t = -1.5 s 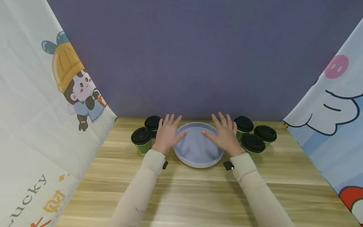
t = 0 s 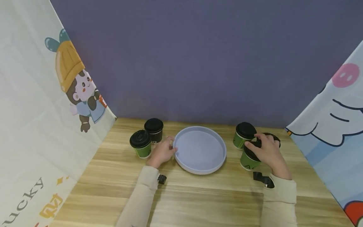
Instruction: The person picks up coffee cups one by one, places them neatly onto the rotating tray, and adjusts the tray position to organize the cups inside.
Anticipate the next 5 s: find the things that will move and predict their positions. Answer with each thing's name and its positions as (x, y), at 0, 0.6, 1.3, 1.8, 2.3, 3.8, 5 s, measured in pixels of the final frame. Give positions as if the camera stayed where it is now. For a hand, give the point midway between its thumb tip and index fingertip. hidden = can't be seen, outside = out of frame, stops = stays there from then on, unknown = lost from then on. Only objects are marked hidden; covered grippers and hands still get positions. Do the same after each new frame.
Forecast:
green coffee cup with black lid: (251, 156) (252, 155) (250, 155) (248, 156) (244, 147) (226, 129) (189, 147)
right hand: (254, 139) (255, 145) (252, 149) (251, 149) (250, 140) (226, 131) (199, 144)

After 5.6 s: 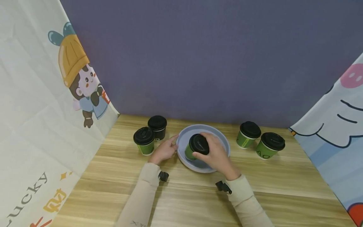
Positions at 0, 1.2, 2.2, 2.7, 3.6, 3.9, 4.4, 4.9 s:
green coffee cup with black lid: (196, 147) (191, 148) (189, 146) (189, 146) (190, 141) stops
right hand: (198, 144) (192, 148) (190, 146) (190, 144) (212, 134) (229, 130) (261, 129) (273, 129)

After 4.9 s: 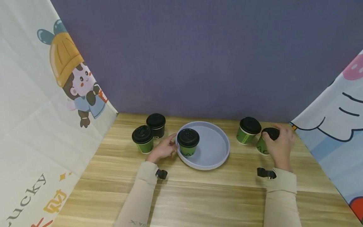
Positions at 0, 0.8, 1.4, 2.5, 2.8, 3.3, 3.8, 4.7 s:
green coffee cup with black lid: (268, 141) (268, 141) (269, 142) (273, 136) (269, 134) (253, 130) (242, 133) (228, 134)
right hand: (274, 128) (275, 133) (275, 134) (281, 126) (277, 124) (260, 120) (248, 124) (230, 128)

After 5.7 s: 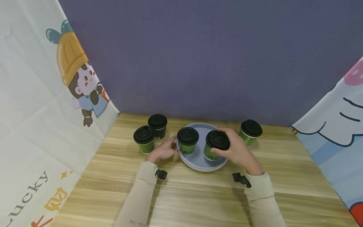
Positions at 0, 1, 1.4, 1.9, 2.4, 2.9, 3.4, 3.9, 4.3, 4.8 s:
green coffee cup with black lid: (216, 145) (199, 149) (198, 149) (196, 149) (194, 150) (194, 150) (193, 149) stops
right hand: (216, 140) (204, 145) (203, 145) (201, 146) (199, 146) (198, 145) (196, 145) (205, 136) (229, 129) (246, 128)

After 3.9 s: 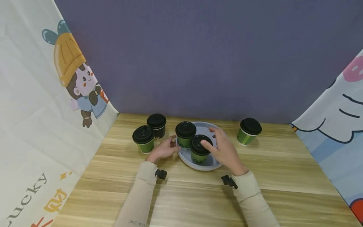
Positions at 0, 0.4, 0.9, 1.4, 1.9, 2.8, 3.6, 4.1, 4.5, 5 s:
left hand: (179, 142) (185, 147) (185, 147) (182, 146) (179, 144) (179, 142) (177, 141) (181, 143) stops
right hand: (207, 135) (230, 128) (248, 127) (249, 129) (251, 130) (250, 130) (250, 131) (250, 132) (249, 132) (249, 129)

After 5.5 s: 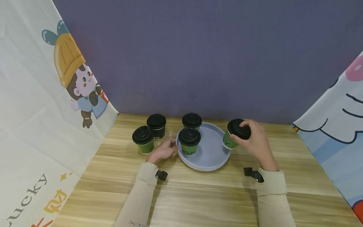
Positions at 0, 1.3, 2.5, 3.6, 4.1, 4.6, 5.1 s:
green coffee cup with black lid: (236, 134) (213, 148) (207, 151) (206, 150) (206, 150) (201, 148) (201, 148)
right hand: (239, 132) (214, 150) (208, 153) (207, 154) (212, 141) (225, 134) (231, 134)

